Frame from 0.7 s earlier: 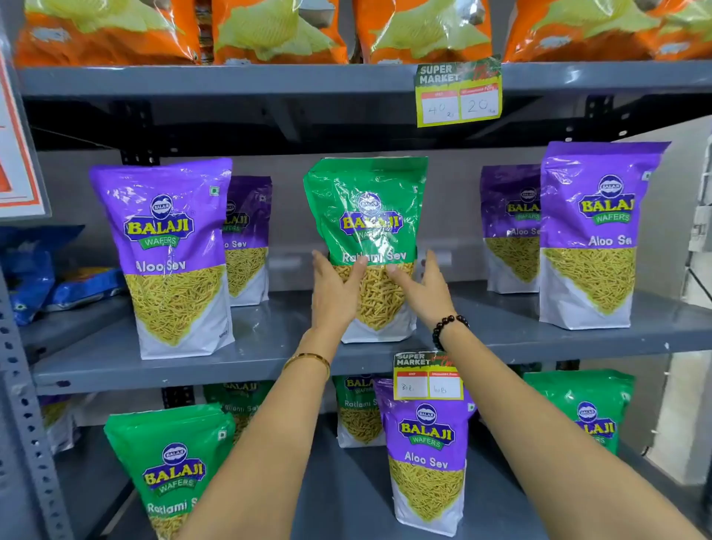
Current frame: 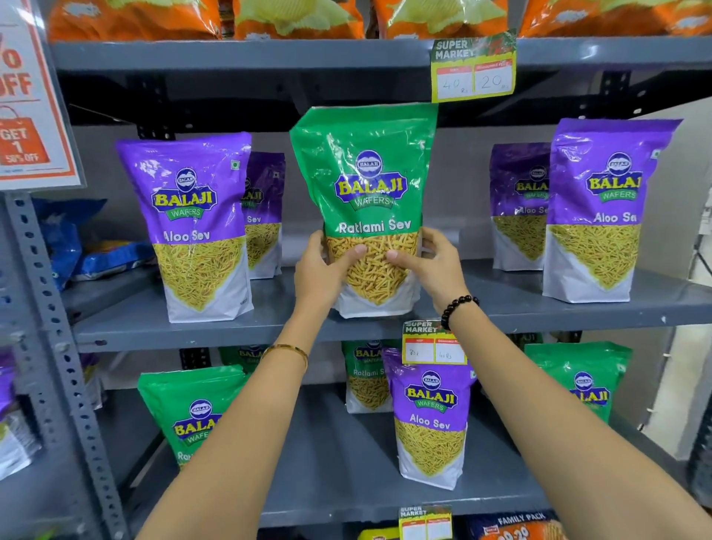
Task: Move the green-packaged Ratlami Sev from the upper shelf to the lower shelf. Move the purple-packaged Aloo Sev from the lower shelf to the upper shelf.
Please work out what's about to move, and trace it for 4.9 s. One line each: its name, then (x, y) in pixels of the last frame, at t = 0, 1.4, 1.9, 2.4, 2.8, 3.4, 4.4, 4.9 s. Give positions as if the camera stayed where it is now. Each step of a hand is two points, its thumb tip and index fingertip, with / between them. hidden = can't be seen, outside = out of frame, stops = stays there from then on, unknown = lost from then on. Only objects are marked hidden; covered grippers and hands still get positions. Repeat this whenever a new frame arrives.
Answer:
green Ratlami Sev packet: (370, 212) (350, 417) stops
purple Aloo Sev packet: (431, 418) (431, 418) (431, 418) (431, 418) (430, 412) (474, 445) (423, 210) (391, 230)
left hand: (365, 246)/(343, 234) (343, 462)/(325, 434) (338, 467)/(313, 453) (427, 452)/(406, 435) (425, 444)/(398, 421) (462, 487)/(434, 451) (405, 243)/(380, 239) (378, 258)/(359, 253)
right hand: (388, 256)/(405, 231) (365, 463)/(373, 433) (378, 457)/(393, 421) (453, 452)/(466, 434) (442, 448)/(452, 428) (479, 487)/(487, 459) (443, 235)/(447, 227) (412, 238)/(412, 235)

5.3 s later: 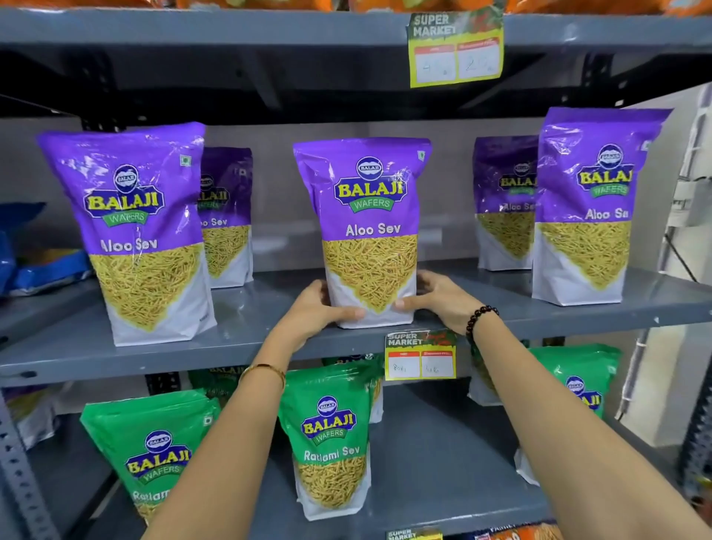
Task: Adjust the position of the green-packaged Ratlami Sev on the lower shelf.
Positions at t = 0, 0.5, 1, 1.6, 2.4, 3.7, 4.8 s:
green Ratlami Sev packet: (328, 439) (328, 439) (328, 439) (328, 439) (328, 439) (332, 429) (361, 430)
purple Aloo Sev packet: (368, 232) (366, 230) (366, 230) (366, 230) (365, 230) (369, 296) (369, 296)
left hand: (362, 314)/(344, 287) (359, 316)/(344, 289) (357, 318)/(346, 287) (358, 316)/(345, 287) (356, 301)/(328, 270) (328, 485)/(311, 467) (354, 505)/(335, 484)
right hand: (393, 307)/(390, 280) (390, 313)/(391, 286) (391, 312)/(389, 285) (390, 311)/(390, 286) (394, 295)/(406, 268) (354, 472)/(361, 444) (389, 499)/(396, 482)

